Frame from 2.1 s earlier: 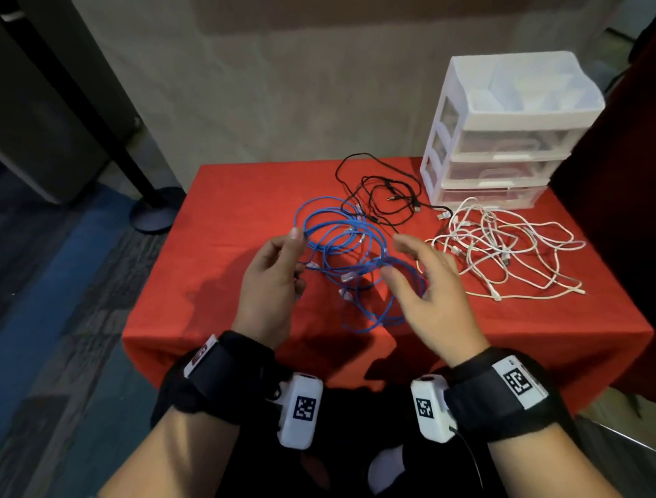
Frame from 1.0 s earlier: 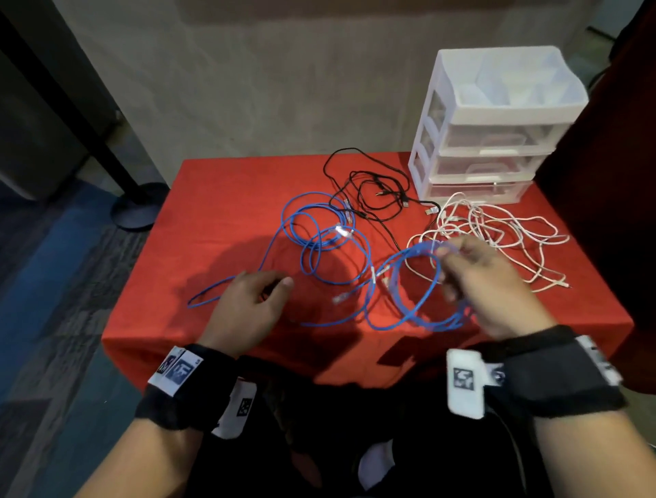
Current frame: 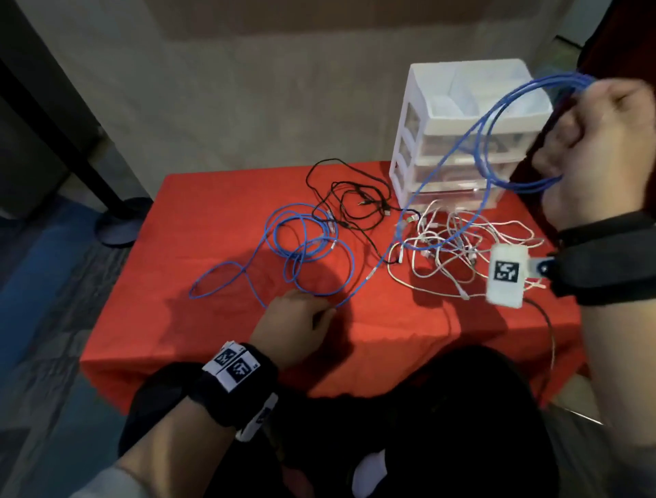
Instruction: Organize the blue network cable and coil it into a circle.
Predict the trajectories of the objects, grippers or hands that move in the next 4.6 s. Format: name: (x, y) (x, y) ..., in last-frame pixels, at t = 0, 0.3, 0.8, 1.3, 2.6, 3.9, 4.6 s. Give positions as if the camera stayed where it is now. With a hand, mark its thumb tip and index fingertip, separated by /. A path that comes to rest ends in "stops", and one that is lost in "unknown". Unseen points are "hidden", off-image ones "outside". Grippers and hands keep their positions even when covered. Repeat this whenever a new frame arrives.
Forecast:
blue network cable: (518, 139) (576, 115) (494, 152) (498, 82) (348, 264) (343, 288) (406, 220)
left hand: (331, 313)/(318, 322) (313, 311)/(294, 316) (346, 291)/(347, 292) (378, 301)/(367, 301) (310, 248)/(316, 243) (294, 253)/(293, 252) (289, 267)/(285, 268)
right hand: (586, 93)/(597, 99) outside (534, 109)/(537, 113) outside/(605, 31) (373, 241)/(362, 246) (358, 294)/(354, 292) (437, 206)/(423, 213)

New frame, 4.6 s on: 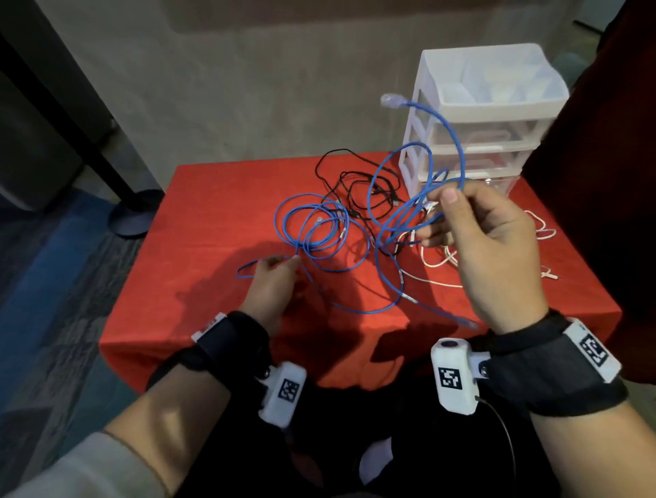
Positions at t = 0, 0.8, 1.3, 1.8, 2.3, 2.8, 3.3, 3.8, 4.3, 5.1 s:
blue network cable: (415, 205) (407, 192) (427, 190) (355, 183) (313, 197) (309, 214) (298, 216) (318, 239) (333, 252) (319, 281)
blue network cable: (316, 234) (316, 222) (337, 205) (322, 202) stops
left hand: (299, 255)/(294, 257) (320, 245)/(305, 247) (347, 215)/(331, 208) (328, 218)/(336, 216) (137, 172)/(152, 187) (161, 167)/(176, 175) (231, 178)/(240, 175) (275, 198)/(292, 207) (307, 214)/(318, 221) (321, 219)/(324, 243)
right hand: (448, 191)/(433, 199) (452, 164)/(434, 169) (467, 166)/(448, 174) (396, 144)/(378, 155) (458, 174)/(443, 181) (411, 200)/(398, 208) (366, 243)/(318, 274) (359, 234)/(344, 225) (370, 236)/(351, 228) (337, 253)/(343, 247)

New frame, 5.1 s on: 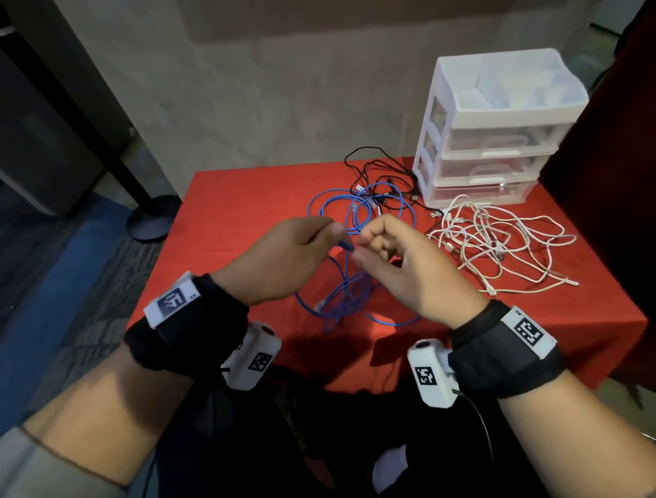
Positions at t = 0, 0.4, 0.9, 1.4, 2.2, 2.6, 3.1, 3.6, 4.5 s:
blue network cable: (338, 285) (326, 271) (322, 271) (360, 260) (331, 254) (333, 261) (325, 248) (305, 235) (323, 255)
left hand: (340, 224)/(343, 248) (320, 213)/(331, 239) (304, 211)/(305, 238) (278, 204)/(282, 230) (295, 235)/(312, 254) (296, 227)/(311, 249) (249, 229)/(259, 254) (204, 216)/(214, 240) (282, 207)/(297, 230)
right hand: (356, 258)/(361, 252) (355, 278)/(356, 283) (361, 277)/(352, 272) (403, 229)/(400, 230) (348, 279)/(342, 275) (332, 285)/(324, 259) (470, 171)/(457, 182) (487, 163)/(480, 164) (315, 256)/(308, 246)

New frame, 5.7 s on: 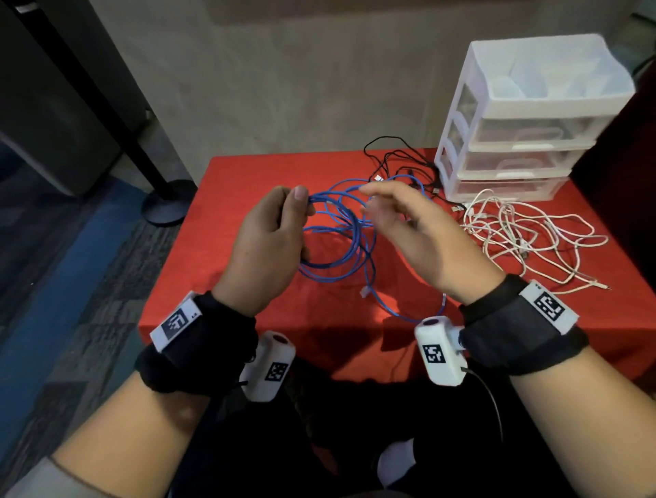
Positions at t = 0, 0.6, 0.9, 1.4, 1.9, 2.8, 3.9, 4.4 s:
blue network cable: (333, 236) (314, 229) (325, 229) (304, 229) (327, 255) (332, 257) (273, 257) (334, 231)
left hand: (298, 186)/(310, 213) (262, 183)/(280, 206) (291, 223)/(305, 235) (263, 200)/(285, 212) (297, 206)/(300, 213) (312, 217)/(325, 232) (267, 222)/(268, 238) (306, 177)/(315, 202)
right hand: (369, 208)/(359, 201) (351, 246)/(362, 254) (355, 204)/(357, 213) (343, 251)/(329, 262) (354, 219)/(357, 244) (387, 195)/(387, 196) (459, 169)/(453, 160) (335, 231)/(335, 239)

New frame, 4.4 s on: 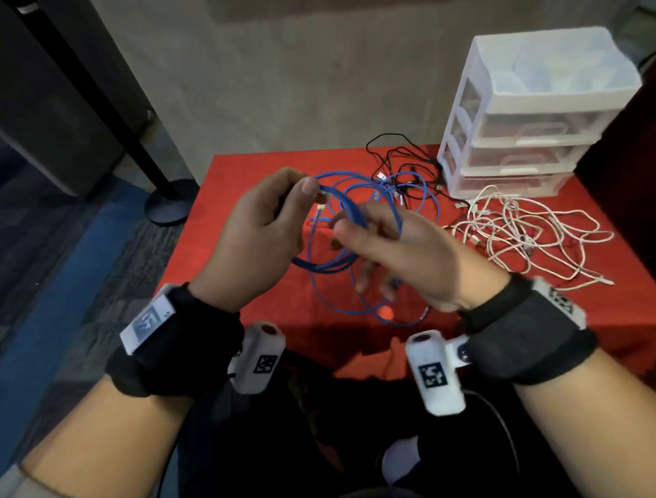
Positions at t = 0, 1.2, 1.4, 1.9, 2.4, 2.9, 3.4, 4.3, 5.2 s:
blue network cable: (338, 228) (349, 238) (349, 241) (253, 195) (309, 215) (359, 222) (289, 211) (340, 213) (350, 282)
left hand: (310, 174)/(318, 199) (316, 198)/(337, 226) (319, 205)/(333, 231) (202, 164)/(219, 186) (271, 196)/(284, 218) (323, 198)/(336, 215) (252, 195)/(266, 207) (297, 208)/(311, 217) (336, 241)/(341, 266)
right hand: (339, 228)/(339, 236) (352, 206)/(352, 224) (351, 209)/(356, 230) (392, 254)/(394, 267) (392, 199)/(394, 206) (368, 206)/(365, 204) (437, 192)/(432, 202) (339, 271)/(326, 250) (403, 195)/(398, 205)

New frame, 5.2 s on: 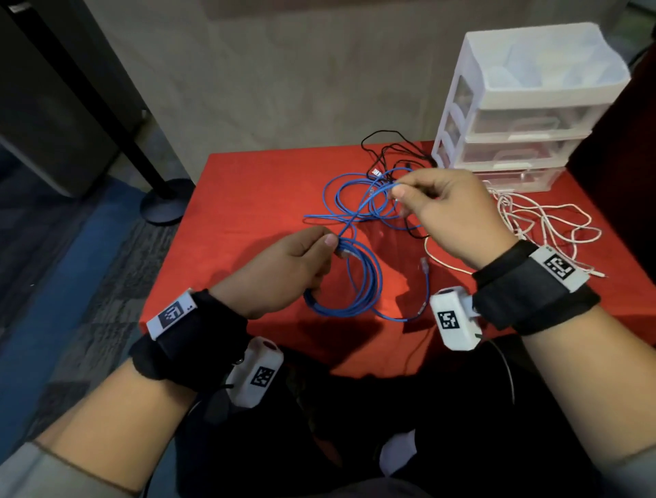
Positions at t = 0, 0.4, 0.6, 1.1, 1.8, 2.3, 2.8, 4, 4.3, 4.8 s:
blue network cable: (345, 275) (345, 261) (352, 250) (322, 238) (340, 236) (349, 241) (332, 246) (345, 241) (354, 247) (354, 248)
left hand: (331, 235)/(336, 260) (321, 232)/(332, 250) (323, 220)/(339, 236) (287, 205)/(308, 220) (301, 215)/(322, 226) (311, 219)/(332, 233) (304, 231)/(323, 235) (347, 260)/(349, 254) (345, 262)/(354, 257) (348, 257)/(353, 250)
right hand: (396, 189)/(392, 199) (351, 243)/(356, 235) (354, 242)/(358, 219) (366, 257)/(362, 261) (357, 244)/(376, 237) (357, 259)/(355, 251) (360, 252)/(352, 250) (348, 259)/(345, 240) (356, 256)/(353, 247) (361, 251)/(356, 242)

